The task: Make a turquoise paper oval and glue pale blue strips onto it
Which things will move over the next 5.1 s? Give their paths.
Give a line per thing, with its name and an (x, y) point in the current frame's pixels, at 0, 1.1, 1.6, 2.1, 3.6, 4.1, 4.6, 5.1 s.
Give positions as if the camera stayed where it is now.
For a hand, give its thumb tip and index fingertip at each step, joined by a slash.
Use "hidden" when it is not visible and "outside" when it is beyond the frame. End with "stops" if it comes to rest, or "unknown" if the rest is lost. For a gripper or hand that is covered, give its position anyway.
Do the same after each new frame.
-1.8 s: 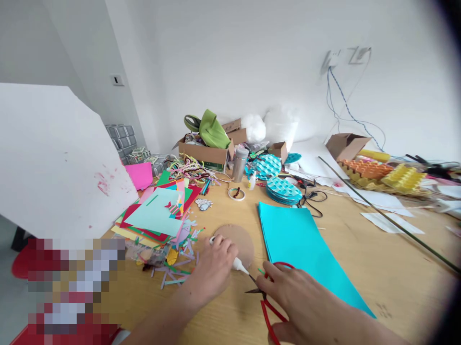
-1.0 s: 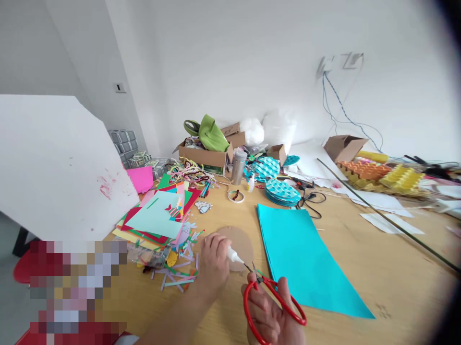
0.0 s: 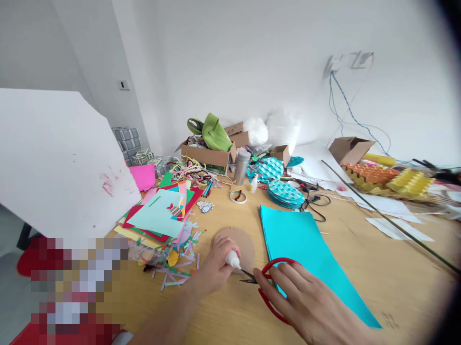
white glue bottle: (231, 258) (223, 249) (227, 248) (253, 235) (223, 230) stops
red-handled scissors: (271, 285) hidden (385, 286) (385, 286) hidden hidden hidden hidden
left hand: (230, 264)/(238, 261) (231, 256)/(230, 251) (224, 243)/(231, 234) (244, 264)/(239, 238) (231, 276)/(234, 275) stops

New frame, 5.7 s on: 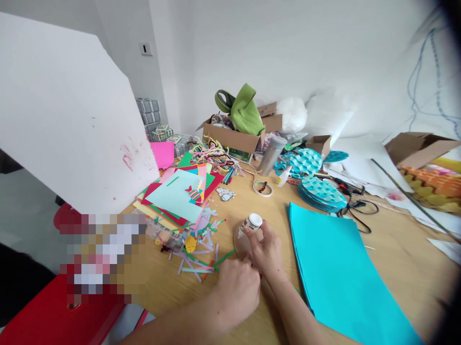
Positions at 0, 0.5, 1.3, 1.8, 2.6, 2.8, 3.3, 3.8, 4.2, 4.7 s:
white glue bottle: (251, 224) (252, 225) (249, 223) (249, 226) (256, 220) (253, 218) (252, 221) (249, 222) (251, 230) (252, 234)
left hand: (255, 276)/(258, 273) (256, 276)/(257, 273) (254, 275)/(257, 272) (255, 275)/(258, 272) (260, 279)/(255, 277) (259, 279)/(254, 272) (258, 280)/(255, 273) (258, 278)/(255, 274) (259, 289)/(254, 280) (268, 300)/(257, 284)
right hand: (247, 227)/(250, 231) (247, 226)/(251, 232) (245, 224)/(249, 229) (245, 228)/(250, 234) (249, 220)/(254, 218) (246, 219)/(253, 219) (246, 221)/(250, 221) (244, 223)/(247, 222) (245, 229)/(249, 229) (243, 236)/(249, 231)

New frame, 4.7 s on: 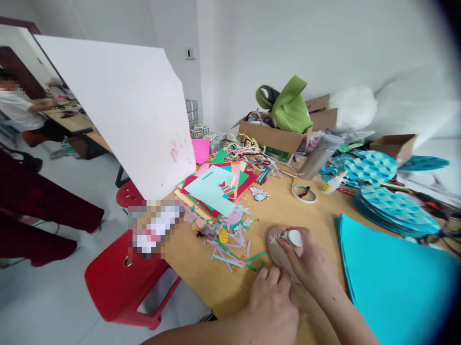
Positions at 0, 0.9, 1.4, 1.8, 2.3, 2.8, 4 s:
white glue bottle: (292, 239) (287, 238) (299, 247) (310, 255) (314, 266) (328, 276) (363, 287)
left hand: (306, 313)/(292, 292) (306, 319)/(290, 281) (300, 308)/(295, 282) (281, 284)/(287, 274) (277, 243)/(299, 240) (277, 247)/(295, 250) (289, 260)/(295, 257)
right hand: (281, 238)/(288, 235) (280, 241)/(285, 235) (291, 248)/(294, 243) (297, 253)/(302, 250) (301, 264)/(303, 260) (316, 277)/(320, 275) (342, 283)/(353, 287)

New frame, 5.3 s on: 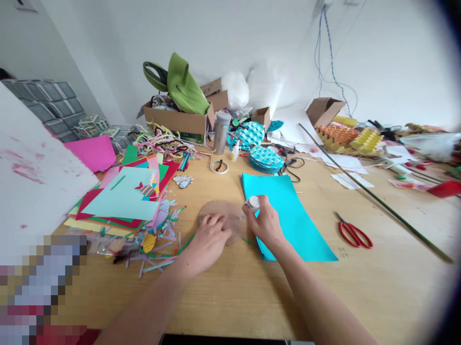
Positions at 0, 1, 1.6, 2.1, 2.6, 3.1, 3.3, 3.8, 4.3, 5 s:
white glue bottle: (253, 203) (210, 194) (204, 195) (211, 187) (207, 192) (217, 187) (220, 185) (220, 186) (234, 186) (240, 189)
left hand: (220, 237)/(227, 237) (233, 242)/(229, 228) (236, 246)/(230, 232) (236, 247)/(228, 231) (236, 245)/(229, 231) (236, 246)/(229, 229) (236, 244)/(229, 228) (234, 238)/(228, 225) stops
right hand: (246, 207)/(251, 206) (207, 196)/(211, 193) (200, 201)/(204, 198) (206, 193)/(210, 190) (204, 196)/(209, 193) (214, 189)/(218, 187) (215, 188)/(220, 186) (217, 189)/(222, 187) (228, 188)/(232, 186) (234, 192)/(240, 190)

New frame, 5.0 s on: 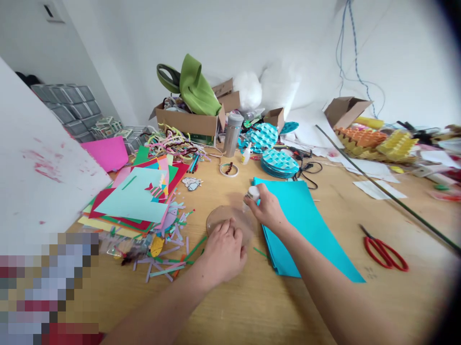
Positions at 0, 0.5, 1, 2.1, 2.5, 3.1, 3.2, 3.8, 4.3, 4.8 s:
white glue bottle: (252, 195) (257, 197) (245, 193) (228, 191) (226, 191) (251, 193) (252, 193) (258, 198) (261, 202) (271, 215)
left hand: (243, 247)/(238, 233) (243, 246)/(238, 231) (242, 246)/(237, 235) (242, 249)/(238, 235) (242, 249)/(239, 236) (241, 248)/(238, 237) (242, 249)/(238, 237) (241, 248)/(238, 237) (240, 246)/(238, 239) (229, 244)/(236, 234)
right hand: (246, 197)/(252, 196) (249, 198)/(259, 197) (236, 190)/(246, 192) (213, 192)/(226, 192) (214, 192)/(226, 193) (237, 190)/(251, 194) (237, 190)/(251, 194) (242, 195)/(258, 201) (247, 200)/(261, 207) (253, 213)/(266, 219)

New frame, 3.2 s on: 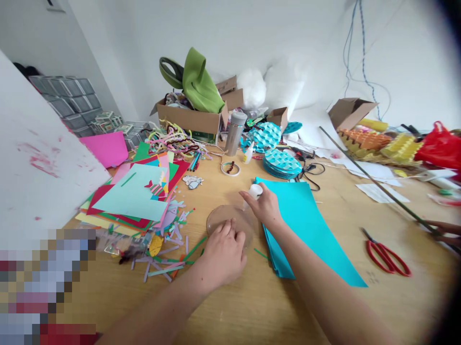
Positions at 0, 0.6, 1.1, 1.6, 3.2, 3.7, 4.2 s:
white glue bottle: (254, 194) (260, 199) (264, 202) (274, 216) (248, 241) (233, 239) (259, 230)
left hand: (243, 250)/(239, 238) (242, 249)/(240, 238) (241, 247)/(239, 239) (230, 244)/(237, 234) (227, 238)/(238, 234) (226, 238)/(232, 235) unknown
right hand: (239, 190)/(253, 194) (244, 196)/(260, 202) (249, 201)/(263, 208) (256, 214)/(269, 220) (228, 239)/(240, 240) (216, 240)/(228, 238) (242, 229)/(254, 231)

